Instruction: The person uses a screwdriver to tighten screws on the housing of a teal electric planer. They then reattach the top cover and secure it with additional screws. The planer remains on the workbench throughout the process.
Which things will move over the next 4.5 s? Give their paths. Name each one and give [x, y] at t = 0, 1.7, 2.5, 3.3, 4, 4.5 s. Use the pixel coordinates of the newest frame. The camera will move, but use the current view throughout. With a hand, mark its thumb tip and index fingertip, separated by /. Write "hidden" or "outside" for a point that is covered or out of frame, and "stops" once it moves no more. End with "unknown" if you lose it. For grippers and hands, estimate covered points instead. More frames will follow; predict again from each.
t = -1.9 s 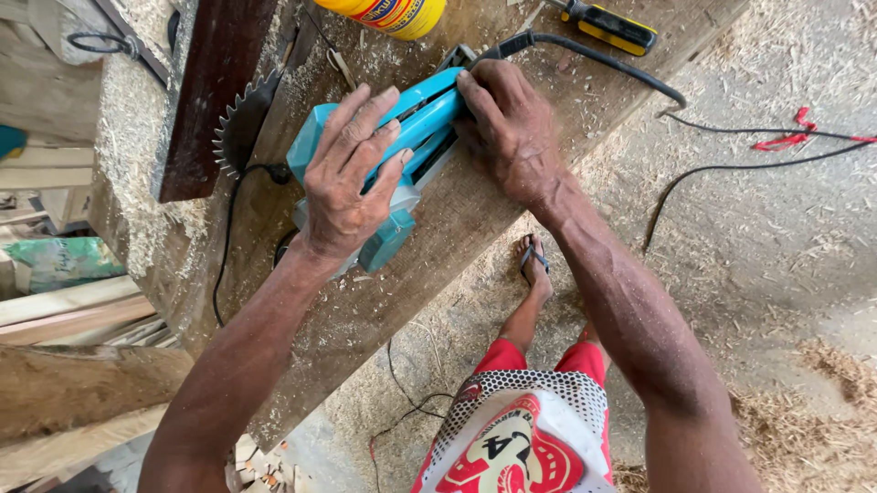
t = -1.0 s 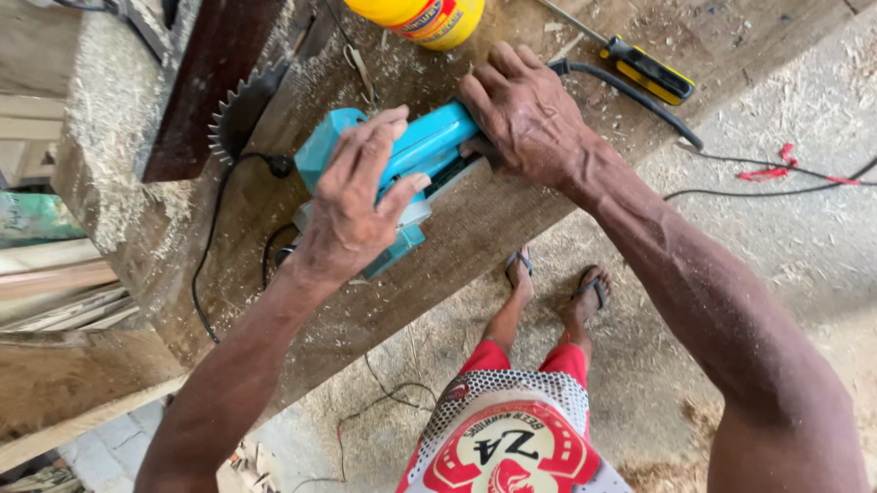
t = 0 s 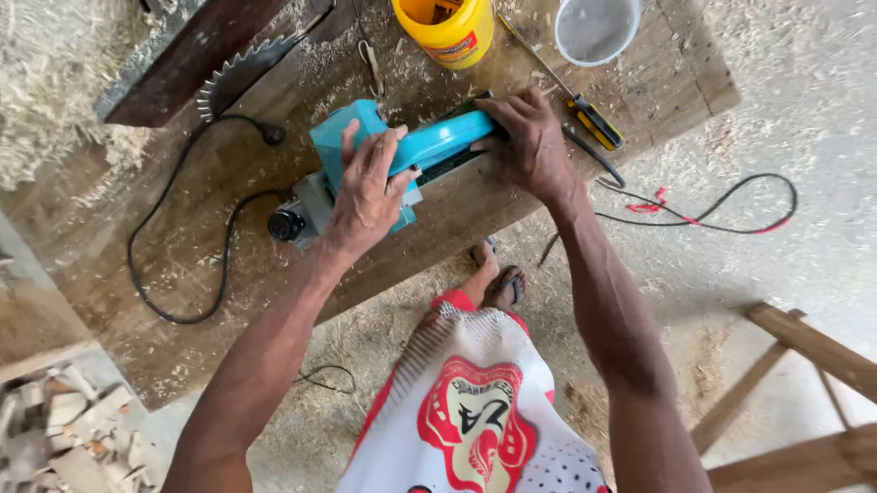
teal electric planer: [377, 167] [380, 153] [397, 165] [399, 145] [388, 130] [388, 130]
yellow plastic jar: [445, 25] [445, 25] [445, 25] [445, 25] [451, 6] outside
left hand: [410, 177]/[400, 133] [478, 160]/[479, 131] [442, 163]/[457, 130] [458, 169]/[463, 134] [446, 98]/[448, 88] outside
right hand: [472, 143]/[476, 96] outside [481, 166]/[478, 166] [479, 178]/[479, 182] [559, 80]/[556, 72] outside

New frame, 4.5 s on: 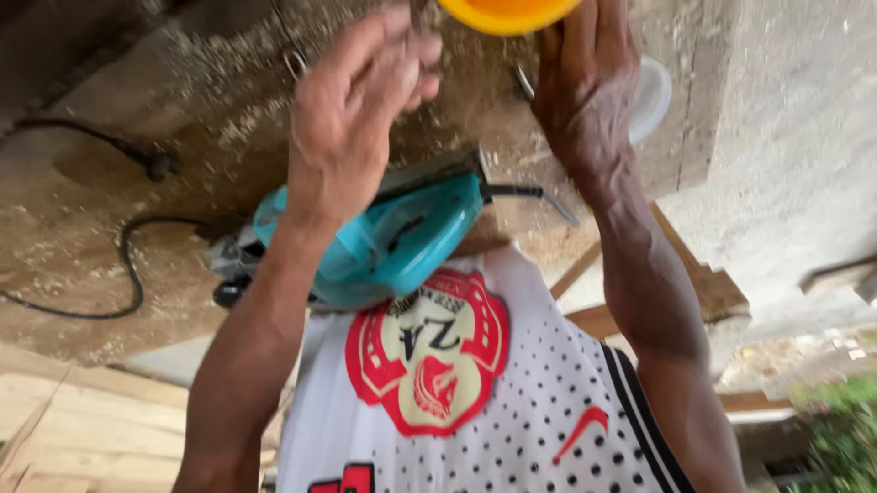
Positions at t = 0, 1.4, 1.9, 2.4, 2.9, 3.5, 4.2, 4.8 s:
teal electric planer: [363, 240] [340, 239] [346, 234] [351, 227] [352, 223] [347, 224] [338, 223] [337, 221]
black and yellow screwdriver: [526, 85] [526, 85] [564, 159] [546, 143] [548, 146] [564, 154] [609, 191] [618, 197]
yellow plastic jar: [507, 11] [543, 233] stops
left hand: [403, 69]/[407, 29] [454, 247]/[433, 156] [455, 244]/[446, 160] [459, 231]/[445, 188] [452, 232]/[444, 181] [453, 241]/[430, 164] [456, 247]/[431, 163] [454, 248]/[429, 167]
right hand: [558, 4]/[559, 6] [472, 197]/[461, 193] [579, 176]/[581, 161] [570, 183]/[591, 165] [573, 187]/[590, 165] [580, 189]/[595, 173] [602, 229]/[598, 217] [607, 233]/[599, 221]

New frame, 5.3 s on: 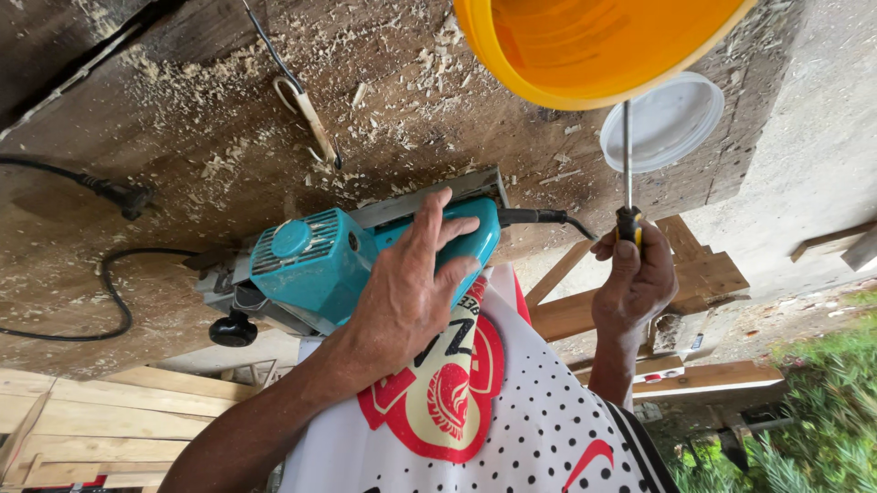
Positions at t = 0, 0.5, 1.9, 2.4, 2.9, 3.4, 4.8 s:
teal electric planer: [349, 264] [349, 266] [359, 245] [335, 226] [342, 229] [345, 230] [349, 233]
black and yellow screwdriver: [628, 199] [611, 188] [478, 292] [475, 290] [475, 292] [459, 285] [450, 272]
left hand: [470, 264]/[441, 186] [449, 247]/[441, 194] [405, 198]/[433, 174] [395, 171]/[418, 143] [397, 177]/[421, 146] [401, 182]/[423, 153] [402, 187]/[422, 157]
right hand: [627, 238]/[622, 225] [614, 216]/[616, 199] [464, 294]/[479, 281] [462, 287]/[475, 276] [460, 289]/[473, 277] [447, 286]/[450, 271] [441, 276]/[441, 257]

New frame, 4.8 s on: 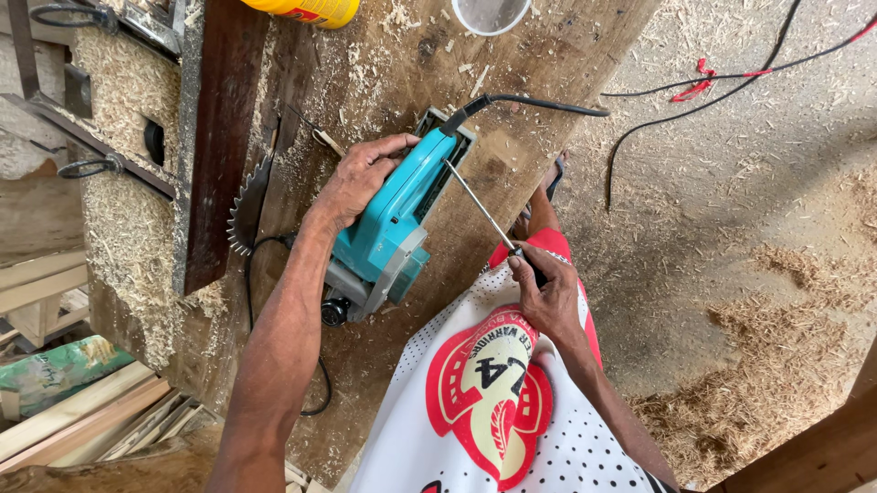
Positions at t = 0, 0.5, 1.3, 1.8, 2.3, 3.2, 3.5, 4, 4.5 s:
black and yellow screwdriver: [504, 240] [506, 239] [507, 203] [510, 197] [508, 204] [513, 200] [510, 195] [525, 196] [504, 195]
left hand: [402, 162]/[420, 146] [401, 163]/[420, 146] [400, 164]/[423, 145] [406, 164]/[431, 151] [410, 168]/[433, 147] [420, 174]/[438, 150] stops
right hand: [513, 258]/[510, 243] [515, 259]/[518, 239] [534, 228]/[524, 210] [530, 216]/[526, 210] [523, 213]/[517, 202] [519, 210]/[517, 203] [513, 207]/[511, 196] [523, 196]/[519, 200] [505, 192]/[506, 207]

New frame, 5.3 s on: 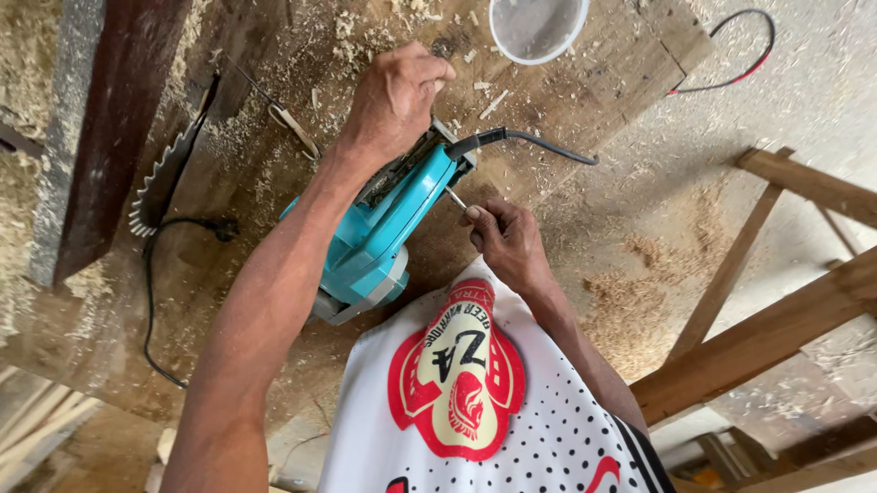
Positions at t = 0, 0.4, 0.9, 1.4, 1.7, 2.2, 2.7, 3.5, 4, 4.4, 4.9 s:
teal electric planer: [373, 233] [358, 233] [347, 224] [343, 225] [343, 225] [346, 226] [347, 226] [352, 231] stops
black and yellow screwdriver: [467, 210] [507, 266] [496, 306] [497, 256] [490, 252] [488, 251] [489, 241] [488, 245] [489, 241] [491, 242] [496, 244]
left hand: [436, 70]/[451, 76] [441, 192]/[406, 145] [411, 168]/[388, 143] [404, 174]/[381, 150] [401, 176]/[381, 152] [401, 175]/[382, 153] [395, 171]/[379, 152] [403, 176]/[383, 155] stops
right hand: [472, 209]/[467, 229] [518, 227]/[503, 242] [507, 314]/[491, 303] [505, 286]/[508, 258] [499, 278]/[498, 253] [496, 272]/[495, 252] [500, 257]/[496, 247] [500, 260]/[491, 235] [501, 260]/[495, 243] [501, 263]/[494, 240] [505, 268]/[503, 242]

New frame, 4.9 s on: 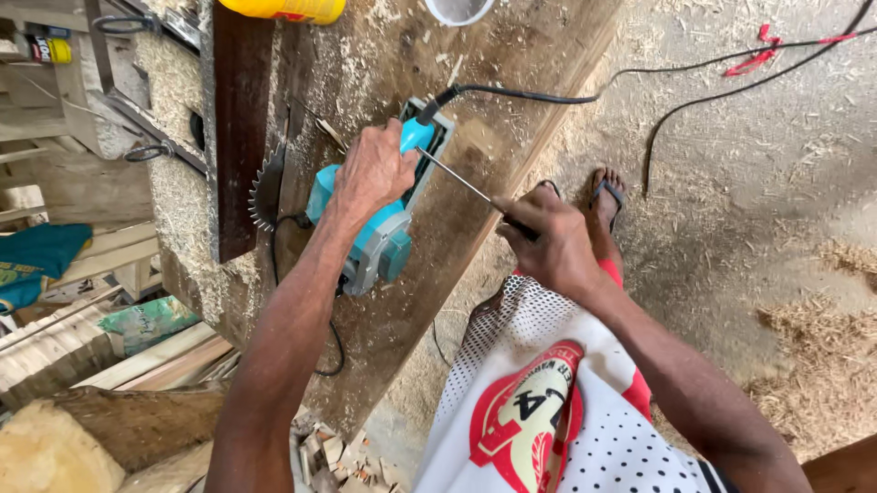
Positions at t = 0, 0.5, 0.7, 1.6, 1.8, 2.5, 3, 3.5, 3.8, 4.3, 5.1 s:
teal electric planer: [374, 205] [374, 207] [372, 206] [372, 200] [372, 200] [372, 200] [364, 200] [368, 209] [369, 212] [392, 224] [367, 216]
black and yellow screwdriver: [491, 203] [491, 196] [495, 213] [495, 218] [498, 217] [494, 207] [492, 193] [544, 186] [562, 115] [446, 98] outside
left hand: [410, 154]/[393, 141] [410, 153]/[393, 137] [409, 154]/[393, 141] [435, 174]/[429, 162] [456, 170]/[464, 164] [460, 167]/[468, 164] [379, 201]/[345, 170] [378, 207]/[354, 190] [387, 212]/[359, 196] [401, 230]/[368, 214] [397, 186]/[380, 145]
right hand: [506, 229]/[497, 199] [505, 224]/[499, 197] [505, 218]/[491, 210] [503, 214]/[489, 210] [506, 217]/[497, 211] [509, 220]/[496, 205] [507, 214]/[503, 196] [547, 212]/[546, 213] [532, 154]/[539, 151] [437, 135]/[438, 129] [474, 19]/outside

